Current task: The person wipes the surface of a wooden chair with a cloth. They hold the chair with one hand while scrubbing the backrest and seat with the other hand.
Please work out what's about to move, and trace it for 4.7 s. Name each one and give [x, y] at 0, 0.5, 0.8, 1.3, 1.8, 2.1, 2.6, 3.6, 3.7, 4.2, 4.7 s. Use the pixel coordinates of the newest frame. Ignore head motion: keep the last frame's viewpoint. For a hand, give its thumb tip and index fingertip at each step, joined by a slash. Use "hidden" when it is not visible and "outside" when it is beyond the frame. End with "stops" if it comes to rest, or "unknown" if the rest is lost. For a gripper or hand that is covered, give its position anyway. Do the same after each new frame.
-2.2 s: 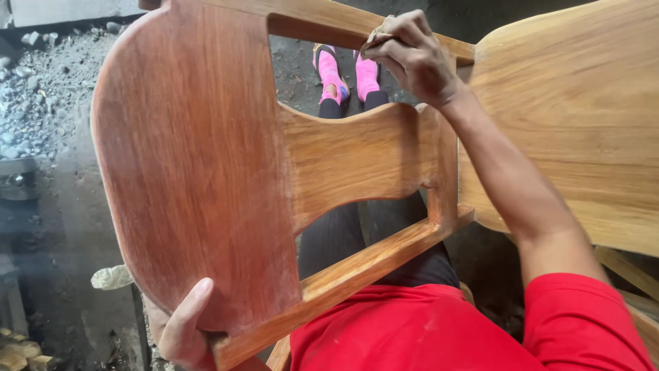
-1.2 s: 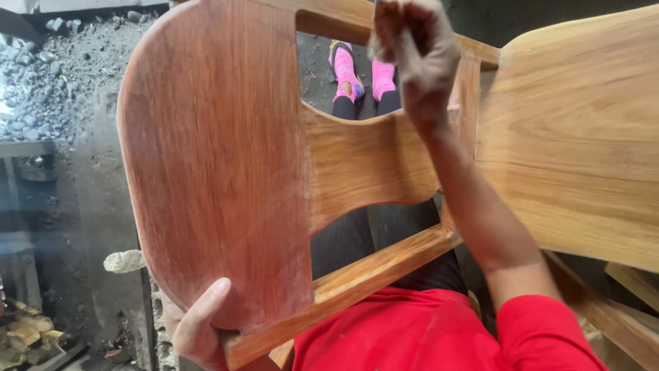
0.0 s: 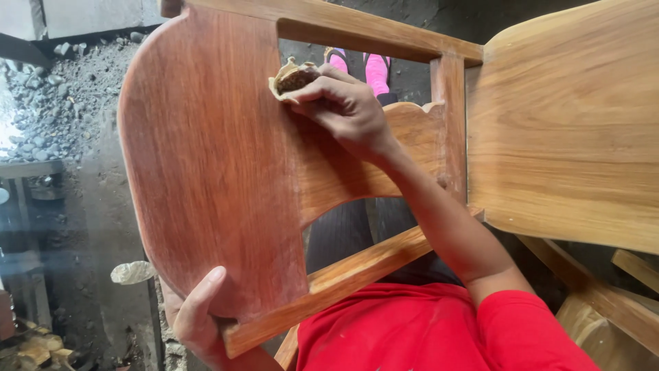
wooden chair: [399, 153] [406, 153] [412, 148] [408, 156] [420, 155] [420, 160] [421, 157] [427, 154] [438, 155] [417, 148] [413, 150]
worn beige sanding cloth: [291, 80] [292, 70] [289, 78] [339, 103] [348, 130] [287, 83] [308, 106] [344, 112] [404, 103] [446, 35] [430, 37]
left hand: [214, 266]/[185, 216] [214, 276]/[171, 213] [232, 297]/[219, 275] [216, 279]/[181, 217] [218, 279]/[173, 216] [223, 285]/[170, 208] [223, 282]/[171, 211] [221, 278]/[170, 209] [245, 299]/[233, 278] [221, 269]/[184, 219] [219, 265]/[189, 228]
right hand: [294, 106]/[292, 99] [286, 88]/[282, 80] [291, 102]/[290, 98] [355, 118]/[345, 117] [367, 144]/[358, 138] [292, 105]/[283, 98] [322, 132]/[306, 120] [348, 131]/[342, 122] [420, 112]/[399, 111] [435, 48]/[439, 55] [421, 52]/[427, 56]

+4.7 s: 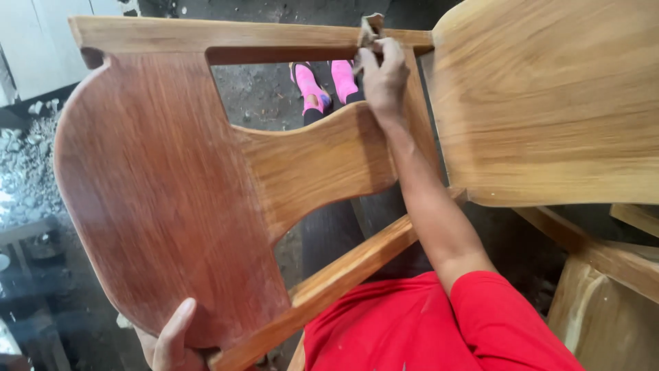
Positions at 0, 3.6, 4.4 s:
wooden chair: [360, 149] [356, 149] [340, 153]
worn beige sanding cloth: [370, 34] [276, 29] [305, 29]
left hand: [182, 301]/[150, 270] [179, 307]/[134, 273] [169, 314]/[116, 257]
right hand: [365, 50]/[371, 52] [286, 46]/[262, 31] [310, 61]/[295, 43]

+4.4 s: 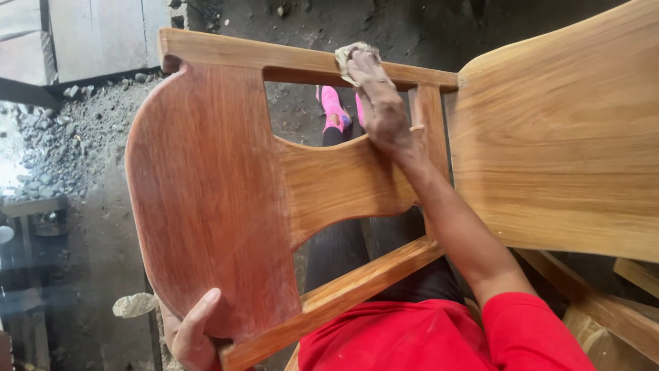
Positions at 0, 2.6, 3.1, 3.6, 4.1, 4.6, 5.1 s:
wooden chair: [377, 173] hidden [408, 174] [419, 193] [414, 190] [404, 189] [415, 198]
worn beige sanding cloth: [355, 60] [368, 110] [329, 185] [332, 196] [361, 188] [411, 186] [449, 174]
right hand: [354, 88]/[344, 70] [374, 117]/[368, 106] [332, 217]/[309, 184] [305, 257]/[321, 189] [332, 230]/[354, 185] [400, 227]/[423, 175] [458, 185]/[462, 172]

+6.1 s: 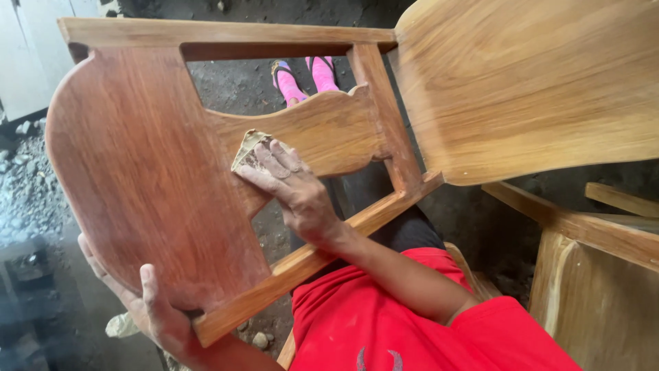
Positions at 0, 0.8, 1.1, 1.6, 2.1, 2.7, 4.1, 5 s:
wooden chair: [340, 134] [329, 131] [339, 124] [343, 129] [342, 132] [350, 129] [347, 125] [294, 144]
worn beige sanding cloth: [253, 153] [345, 98] [256, 112] [237, 111] [234, 119] [261, 122] [346, 133] [360, 142]
left hand: [150, 269]/[80, 235] [147, 258]/[82, 233] [151, 258]/[84, 230] [153, 259]/[89, 234] [157, 263]/[83, 232] [163, 260]/[93, 231] [155, 260]/[98, 218] [138, 270]/[117, 235]
right hand: [286, 197]/[248, 170] [347, 115]/[340, 92] [253, 146]/[239, 112] [253, 148]/[238, 143] [244, 149]/[215, 118] [261, 153]/[248, 121] [346, 163]/[338, 133] [361, 170]/[366, 142]

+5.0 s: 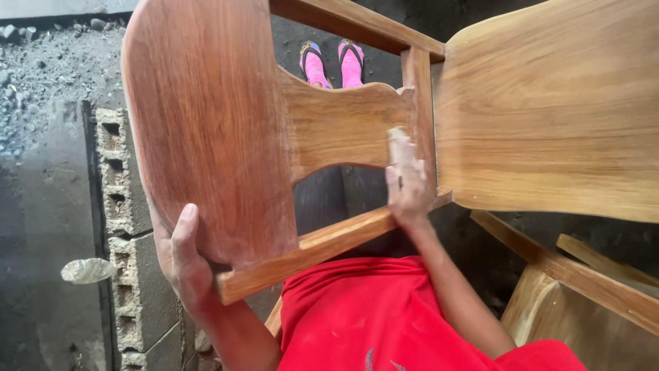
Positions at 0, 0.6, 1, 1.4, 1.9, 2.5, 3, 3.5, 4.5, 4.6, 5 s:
wooden chair: [371, 125] [379, 125] [387, 122] [403, 123] [410, 121] [426, 111] [419, 114] [422, 114] [408, 122] stops
worn beige sanding cloth: [398, 142] [405, 137] [343, 134] [311, 134] [448, 120] [399, 97] [402, 98] [410, 111] [379, 146] [396, 146] [417, 151]
left hand: [189, 211]/[159, 169] [195, 209]/[162, 171] [198, 211]/[165, 165] [224, 212]/[133, 166] [237, 206]/[174, 157] [268, 199]/[196, 136] [254, 196]/[189, 139] [260, 196]/[194, 139] [242, 208]/[187, 152] [241, 212]/[181, 155] [236, 212]/[185, 159]
right hand: [393, 170]/[404, 144] [400, 162]/[404, 141] [357, 177]/[350, 175] [315, 174]/[311, 143] [452, 136]/[445, 112] [396, 123]/[393, 96] [403, 121]/[399, 94] [406, 132]/[409, 112] [378, 179]/[378, 153] [400, 181]/[399, 162] [418, 174]/[421, 153]

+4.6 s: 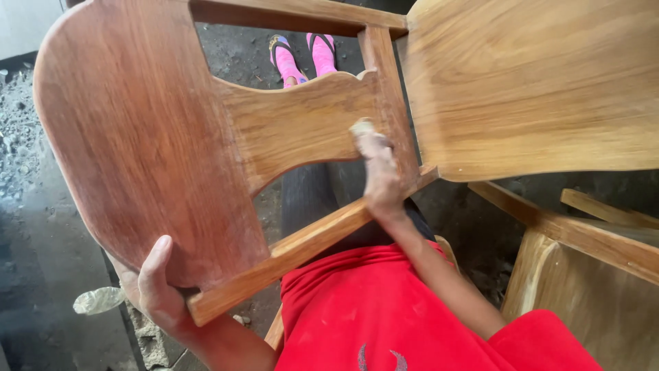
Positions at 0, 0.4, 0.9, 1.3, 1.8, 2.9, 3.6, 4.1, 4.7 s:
wooden chair: [340, 115] [342, 116] [336, 115] [336, 115] [325, 108] [342, 97] [368, 99] [359, 109] [358, 108]
worn beige sanding cloth: [364, 132] [387, 133] [355, 119] [366, 103] [347, 82] [309, 78] [415, 82] [389, 72] [396, 70]
left hand: [166, 241]/[105, 191] [166, 241]/[110, 194] [156, 243]/[107, 201] [120, 272]/[131, 215] [105, 249]/[72, 188] [129, 229]/[93, 177] [160, 231]/[138, 172] [138, 245]/[125, 201] [137, 244]/[124, 208]
right hand: [374, 167]/[371, 147] [391, 157]/[392, 134] [357, 152]/[359, 126] [366, 131]/[364, 104] [349, 118]/[345, 100] [312, 102]/[304, 76] [420, 100]/[412, 75] [388, 96]/[382, 70] [397, 94]/[391, 70]

